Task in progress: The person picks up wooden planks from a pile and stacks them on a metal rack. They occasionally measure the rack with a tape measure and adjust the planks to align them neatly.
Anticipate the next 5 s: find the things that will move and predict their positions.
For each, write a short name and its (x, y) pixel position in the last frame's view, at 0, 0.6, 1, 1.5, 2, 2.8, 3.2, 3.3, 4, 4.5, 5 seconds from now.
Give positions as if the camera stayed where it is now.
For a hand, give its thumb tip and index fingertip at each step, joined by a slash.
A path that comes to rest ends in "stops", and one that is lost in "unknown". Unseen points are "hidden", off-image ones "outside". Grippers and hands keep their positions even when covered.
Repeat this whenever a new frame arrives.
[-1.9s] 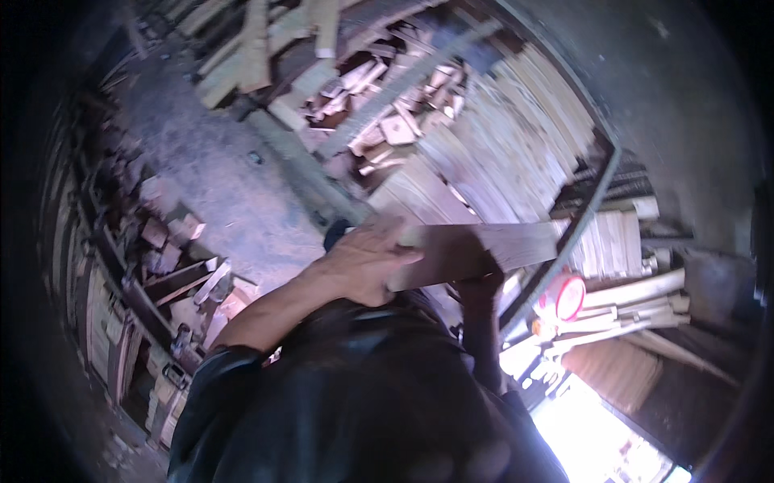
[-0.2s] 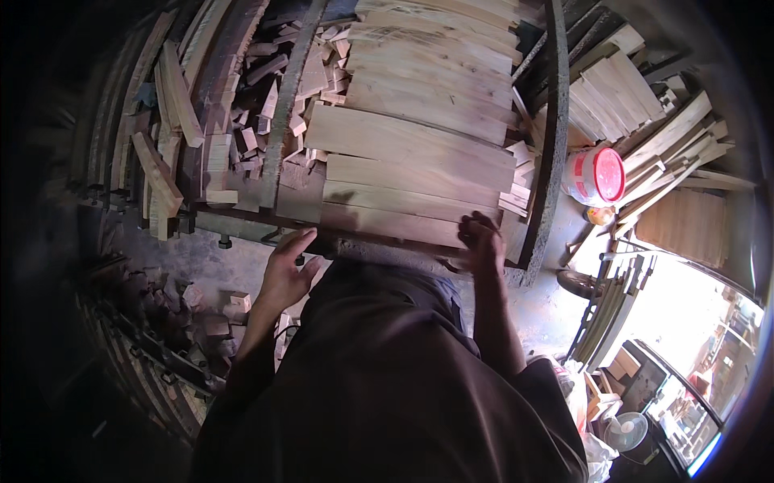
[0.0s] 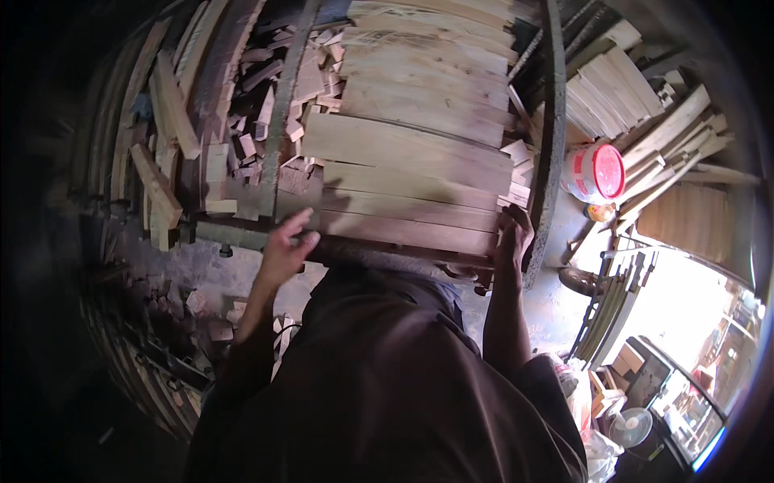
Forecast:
wide wooden board: (408, 151) (409, 157) (415, 161) (416, 168) stops
left hand: (315, 238)/(310, 214) (315, 144)/(313, 138) (312, 149)/(313, 146) (322, 168)/(314, 158) (326, 195)/(321, 185) (328, 198)/(326, 190) (328, 201)/(328, 199) (327, 200)/(327, 198) (328, 200)/(329, 193) (328, 202)/(328, 201) (340, 210)/(342, 202)
right hand: (506, 216)/(511, 206) (499, 185)/(503, 175) (507, 187)/(507, 179) (508, 200)/(519, 188) (495, 238)/(498, 233) (500, 233)/(501, 224) (503, 229)/(505, 220) (501, 227)/(504, 219) (498, 229)/(503, 215) (500, 226)/(506, 216) (511, 228)/(513, 219)

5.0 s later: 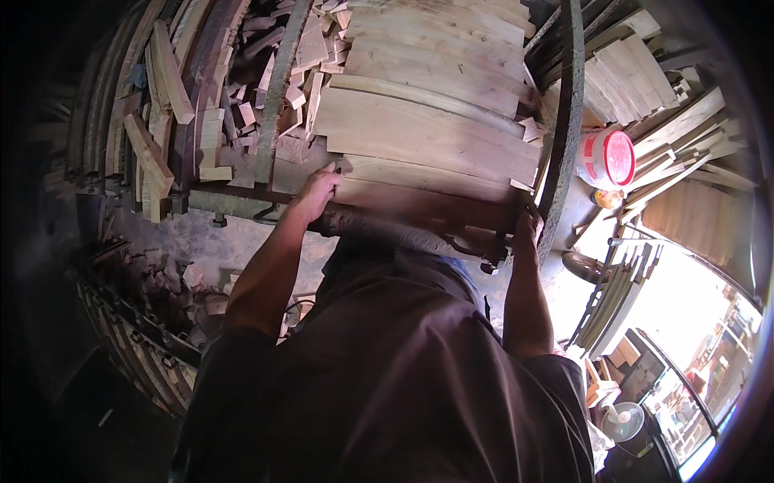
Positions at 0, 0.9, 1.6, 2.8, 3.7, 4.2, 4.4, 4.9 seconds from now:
left hand: (340, 177)/(342, 170) (303, 143)/(307, 144) (291, 159)/(291, 150) (321, 81)/(315, 72) outside outside outside outside
right hand: (521, 204)/(523, 195) (512, 195)/(512, 185) (513, 189)/(516, 182) (538, 128)/(534, 123) outside outside outside outside

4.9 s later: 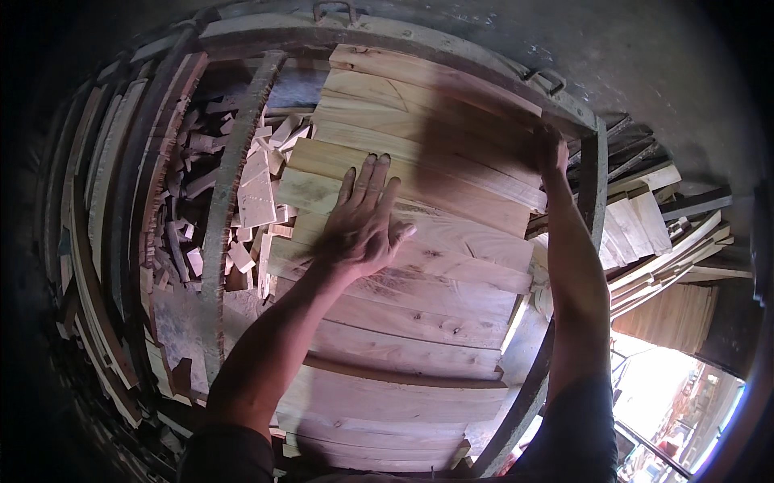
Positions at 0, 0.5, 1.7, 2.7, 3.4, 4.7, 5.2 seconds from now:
narrow wooden strip: (438, 75) (452, 75) (183, 422) (108, 358) stops
left hand: (410, 227)/(394, 182) (407, 226)/(394, 182) (158, 422)/(179, 409) (234, 445)/(218, 426) (255, 450)/(243, 429) (251, 453)/(243, 436) (250, 452)/(242, 434)
right hand: (534, 132)/(541, 120) (562, 107)/(554, 101) outside outside/(367, 476) (369, 462)/(363, 461) (361, 472)/(359, 471) (360, 472)/(361, 471)

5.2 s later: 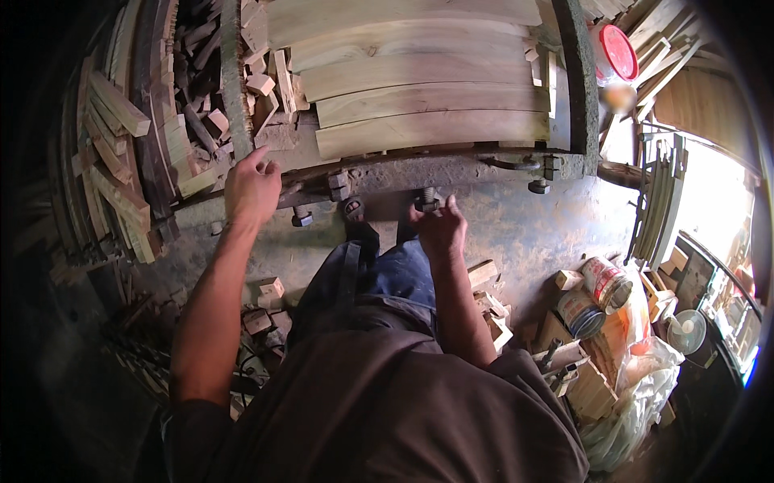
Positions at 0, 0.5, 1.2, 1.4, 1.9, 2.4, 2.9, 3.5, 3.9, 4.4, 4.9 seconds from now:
right hand: (438, 201)/(439, 200) (441, 203)/(434, 198) (547, 203)/(527, 189) (542, 197)/(533, 186) (543, 187)/(543, 180) (550, 194)/(542, 187) stops

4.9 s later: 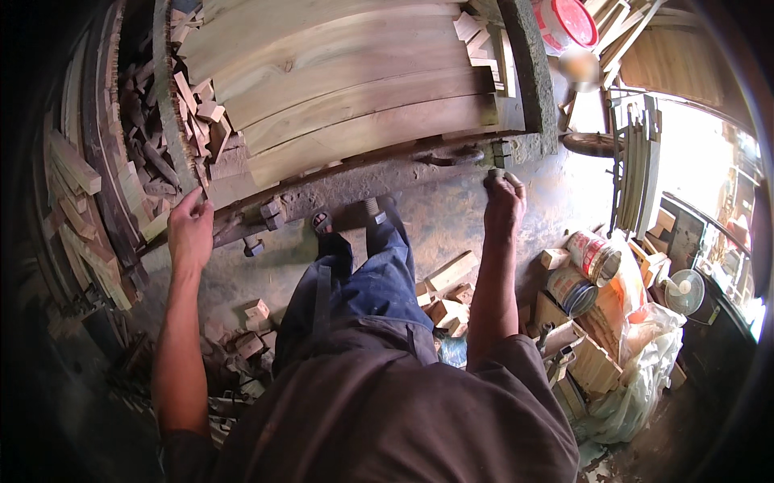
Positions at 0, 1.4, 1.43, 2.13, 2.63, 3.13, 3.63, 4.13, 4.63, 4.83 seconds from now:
long pale wooden plank: (318, 27) (318, 27) (318, 27) (318, 27) (318, 27) (318, 27) (303, 21) outside stops
left hand: (208, 204)/(199, 191) (213, 203)/(204, 191) (213, 203)/(204, 191) (218, 191)/(209, 176) (225, 197)/(212, 183) (231, 173)/(209, 162) (211, 79)/(210, 81) outside outside outside
right hand: (504, 178)/(502, 174) (441, 194)/(417, 200) (420, 196)/(397, 206) (414, 225)/(418, 212) (484, 123)/(485, 108) (459, 41)/outside (400, 8)/outside outside outside outside

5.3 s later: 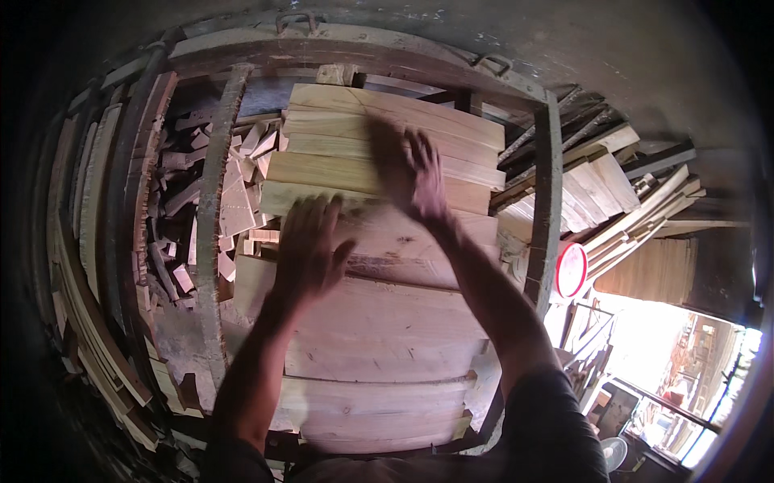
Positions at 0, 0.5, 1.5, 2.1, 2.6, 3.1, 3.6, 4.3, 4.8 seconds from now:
long pale wooden plank: (369, 308) (369, 309) (396, 80) (396, 75) (408, 78) (399, 77) (420, 171) (363, 463) outside
left hand: (353, 242)/(334, 204) (352, 317)/(331, 277) (360, 313)/(347, 285) (359, 311)/(347, 286) (356, 309)/(350, 283) (348, 310)/(344, 285) (349, 308)/(343, 283) (341, 427)/(348, 407) outside
right hand: (391, 179)/(400, 139) (406, 257)/(408, 209) (420, 116)/(418, 63) (426, 107)/(429, 78) (506, 112)/(523, 113) (516, 97)/(514, 96) (548, 259)/(545, 235) outside outside/(403, 473)

